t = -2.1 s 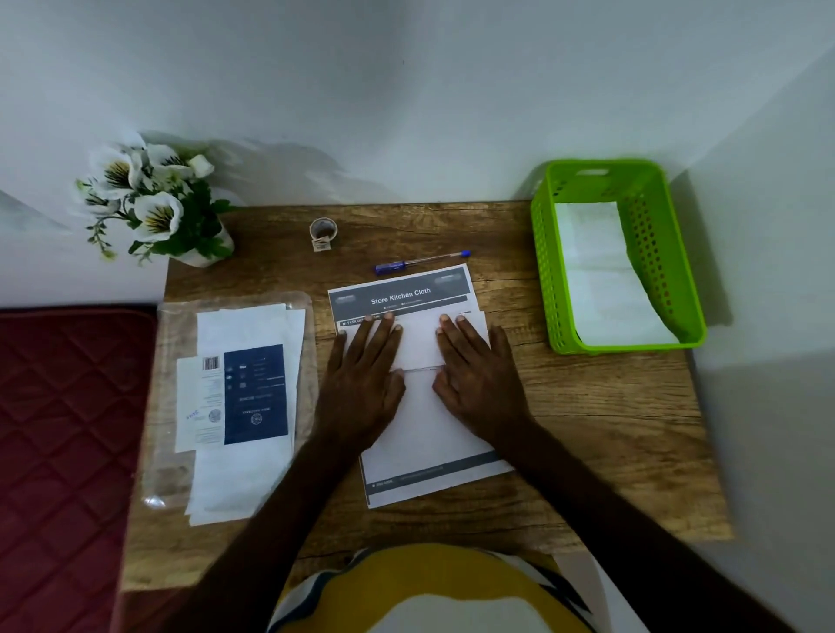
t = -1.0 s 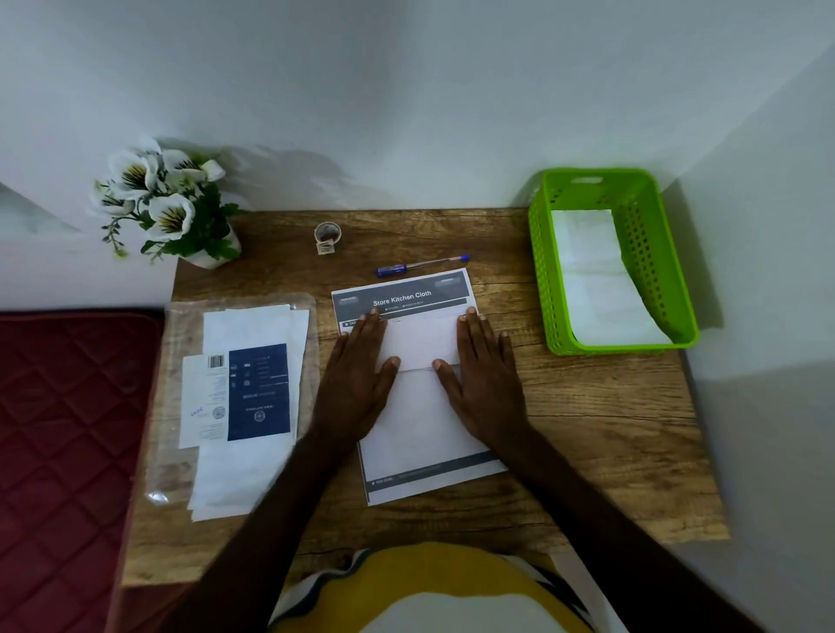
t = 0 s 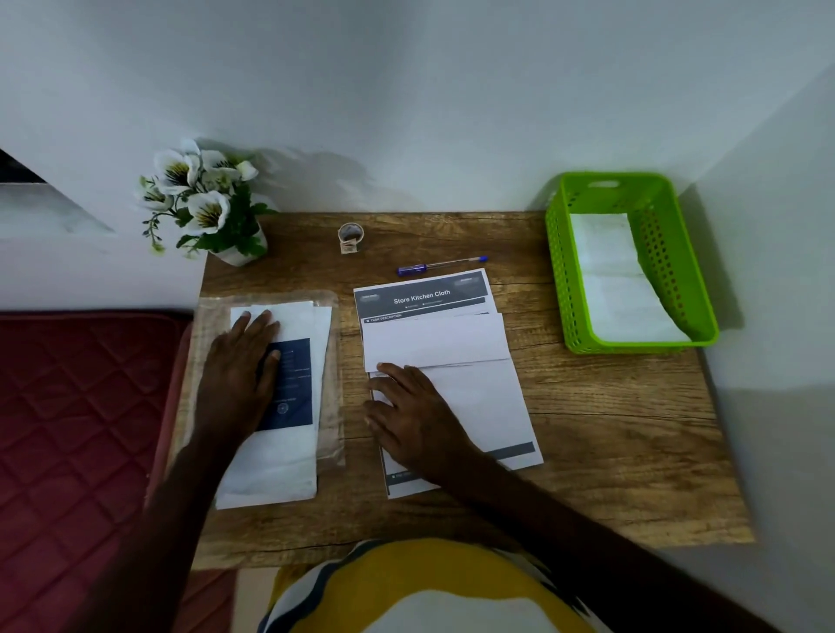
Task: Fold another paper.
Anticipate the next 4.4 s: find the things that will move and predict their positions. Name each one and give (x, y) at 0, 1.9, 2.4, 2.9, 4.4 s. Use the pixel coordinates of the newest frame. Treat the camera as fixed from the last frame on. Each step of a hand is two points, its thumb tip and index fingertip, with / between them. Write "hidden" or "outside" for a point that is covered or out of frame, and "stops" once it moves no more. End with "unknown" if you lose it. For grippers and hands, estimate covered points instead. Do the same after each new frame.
long white envelope: (271, 439) (256, 447) (258, 413) (316, 393) (312, 342)
right hand: (369, 418)/(370, 403) (288, 437)/(291, 437) (344, 321)/(340, 325) (384, 319)/(377, 323) (409, 346)/(418, 342)

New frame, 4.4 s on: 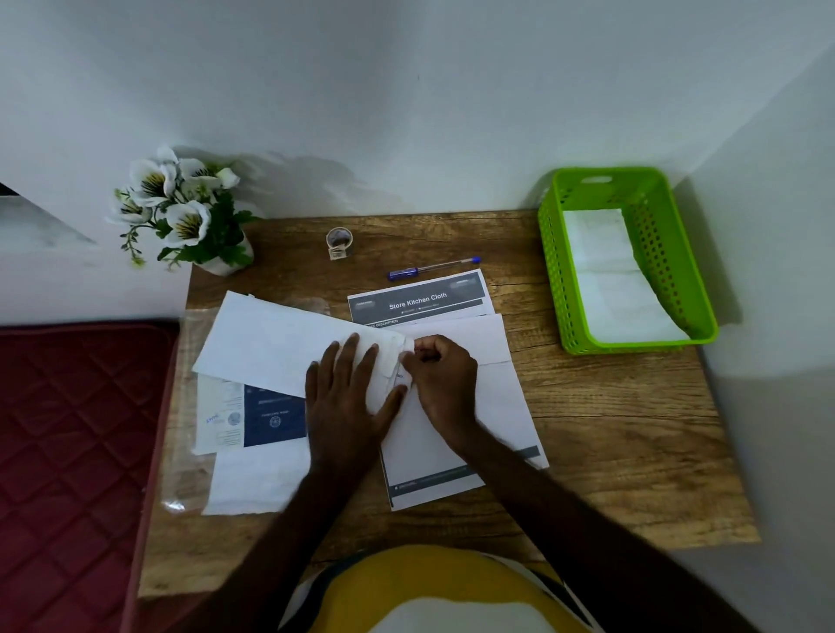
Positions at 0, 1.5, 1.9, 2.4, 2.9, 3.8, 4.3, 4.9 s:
folded white paper: (444, 332) (436, 355) (436, 355) (434, 355) (442, 349) (462, 376) (426, 377) (433, 389)
long white envelope: (303, 352) (299, 353) (299, 353) (300, 353) (299, 353) (292, 354) (281, 352) (294, 349)
stack of printed sheets: (441, 389) (441, 389) (441, 389) (441, 389) (447, 392) (503, 410) (453, 415) (453, 420)
left hand: (399, 387)/(369, 348) (391, 382)/(359, 348) (389, 380)/(360, 350) (390, 380)/(359, 351) (388, 379)/(363, 358) (369, 376)/(352, 371) (358, 379)/(341, 377) (378, 400)/(365, 382)
right hand: (403, 353)/(411, 349) (461, 363)/(500, 356) (456, 362)/(503, 344) (465, 354)/(492, 351) (496, 333)/(499, 337) (529, 366)/(529, 361) (480, 376)/(467, 380) (511, 363)/(512, 366)

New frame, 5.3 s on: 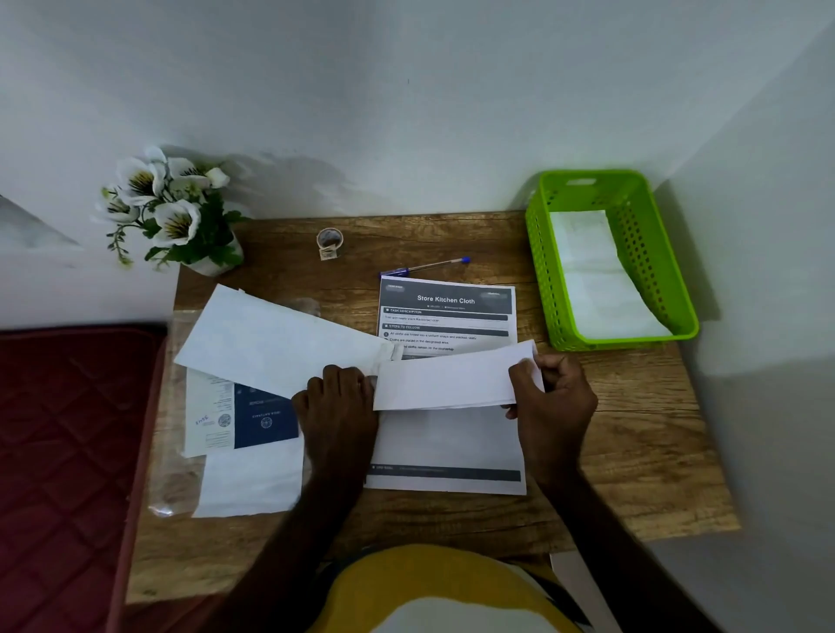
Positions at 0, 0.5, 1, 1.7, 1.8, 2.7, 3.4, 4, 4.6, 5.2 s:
folded white paper: (455, 377) (458, 385) (456, 377) (453, 377) (453, 377) (443, 361) (398, 379) (409, 386) hidden hidden
long white envelope: (286, 348) (283, 354) (280, 356) (275, 360) (274, 360) (274, 363) (285, 368) (309, 372) stops
left hand: (361, 382)/(350, 389) (352, 379)/(350, 384) (352, 378)/(350, 384) (372, 380)/(360, 377) (372, 379)/(362, 379) (372, 397)/(355, 383) (379, 392)/(366, 382) (390, 374)/(388, 379) (394, 373)/(393, 377) (404, 387)/(402, 374)
right hand: (522, 361)/(528, 365) (525, 370)/(529, 374) (523, 363)/(528, 368) (520, 359)/(523, 363) (519, 359)/(522, 364) (508, 345)/(514, 349) (461, 377)/(463, 374) (417, 376)/(415, 382) (428, 365)/(422, 365) (423, 388)/(419, 365)

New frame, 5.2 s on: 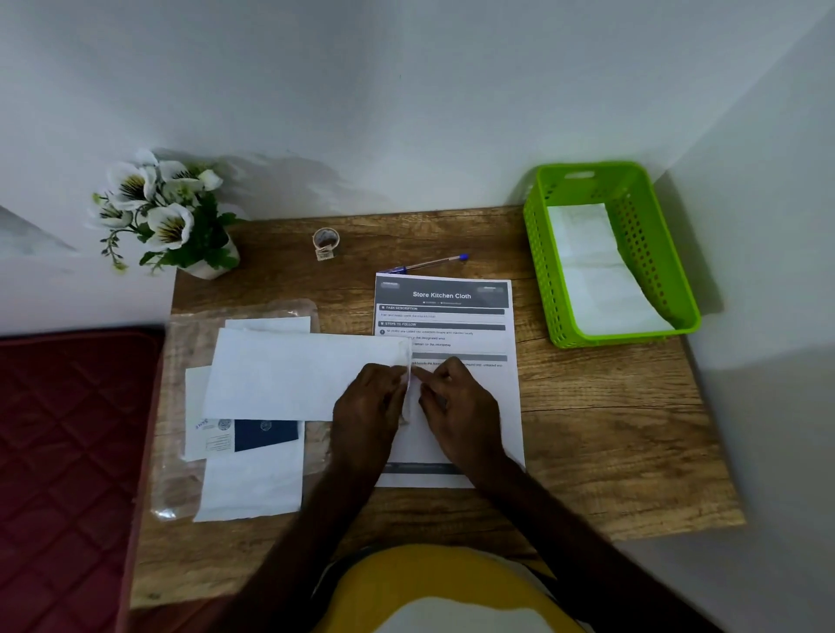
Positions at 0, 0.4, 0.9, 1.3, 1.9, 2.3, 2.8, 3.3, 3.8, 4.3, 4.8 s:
long white envelope: (309, 375) (308, 375) (307, 376) (309, 377) (304, 374) (310, 375) (314, 373) (317, 368) (359, 406) (421, 391) (396, 398)
stack of printed sheets: (444, 359) (444, 359) (444, 359) (444, 359) (444, 359) (444, 359) (444, 359) (444, 359) (444, 359) (444, 359) (445, 388)
left hand: (403, 386)/(401, 373) (397, 386)/(392, 374) (394, 401)/(392, 380) (391, 386)/(386, 377) (406, 344)/(385, 333) (403, 335)/(399, 333) (410, 329)/(408, 338) (405, 315)/(404, 314) (368, 273)/(367, 281) (363, 297)/(366, 303) (342, 301)/(343, 304)
right hand: (422, 387)/(418, 364) (405, 389)/(407, 370) (396, 374)/(407, 325) (404, 394)/(410, 359) (401, 405)/(408, 367) (412, 360)/(427, 337) (404, 344)/(400, 365) (399, 375)/(390, 361) (439, 314)/(437, 311) (442, 292)/(437, 287) (422, 299)/(416, 290)

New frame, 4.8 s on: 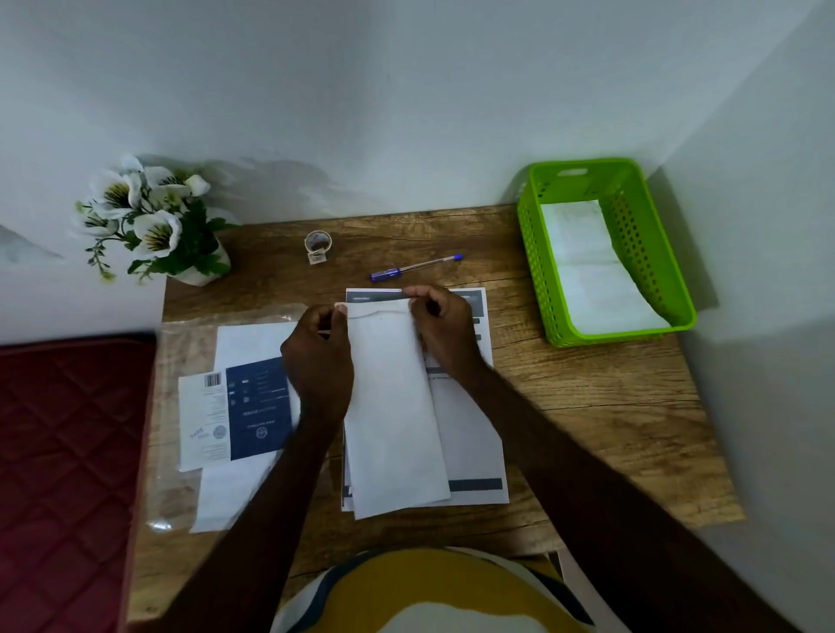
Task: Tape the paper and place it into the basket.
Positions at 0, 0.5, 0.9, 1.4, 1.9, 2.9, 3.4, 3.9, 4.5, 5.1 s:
long white envelope: (393, 402) (415, 405) stops
stack of printed sheets: (441, 394) (468, 404) stops
small printed piece of tape: (316, 257) (316, 257) (316, 257) (316, 257) (322, 258) (396, 292) (403, 296) (411, 309) (428, 315) (428, 312)
left hand: (335, 305)/(336, 308) (367, 313)/(352, 314) (326, 280)/(317, 282) (317, 261)/(307, 250) (318, 255)/(307, 253) (394, 299)/(392, 296) (402, 302)/(396, 302) (405, 311)/(400, 307) (408, 308)/(405, 308) (418, 308)/(416, 314)
right hand: (417, 300)/(410, 292) (436, 306)/(434, 299) (429, 319)/(424, 308) (434, 319)/(425, 309) (434, 320)/(424, 308) (431, 319)/(425, 308) (432, 303)/(433, 300) (422, 304)/(424, 301) (427, 318)/(436, 322) (430, 314)/(435, 320)

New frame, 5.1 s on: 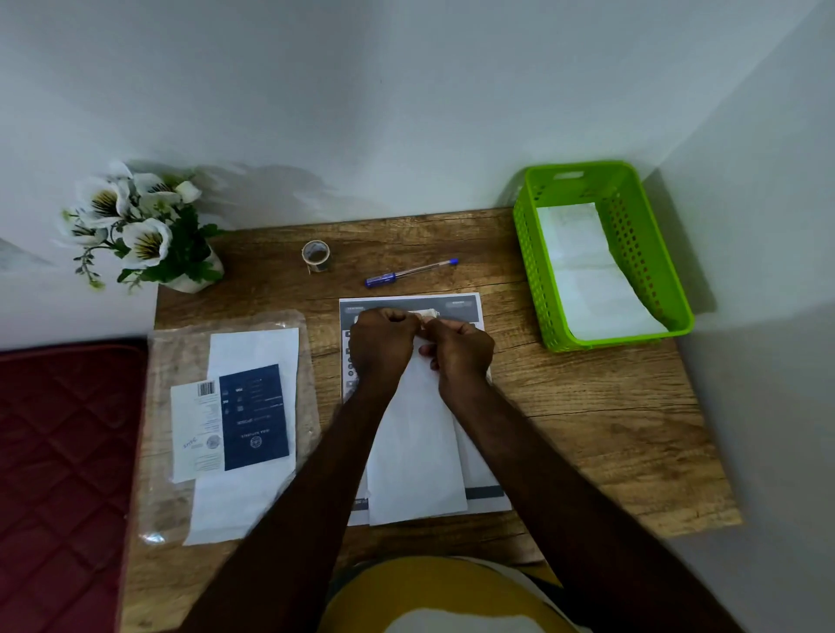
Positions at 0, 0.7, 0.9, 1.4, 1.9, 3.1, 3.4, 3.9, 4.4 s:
left hand: (413, 314)/(412, 320) (414, 308)/(413, 320) (417, 307)/(412, 318) (416, 309)/(407, 316) (415, 306)/(399, 317) (401, 308)/(393, 314) (376, 322)/(355, 313) (378, 320)/(348, 311) (377, 311)/(366, 318)
right hand: (426, 320)/(431, 325) (427, 318)/(432, 326) (427, 321)/(434, 328) (431, 318)/(441, 336) (415, 311)/(451, 323) stops

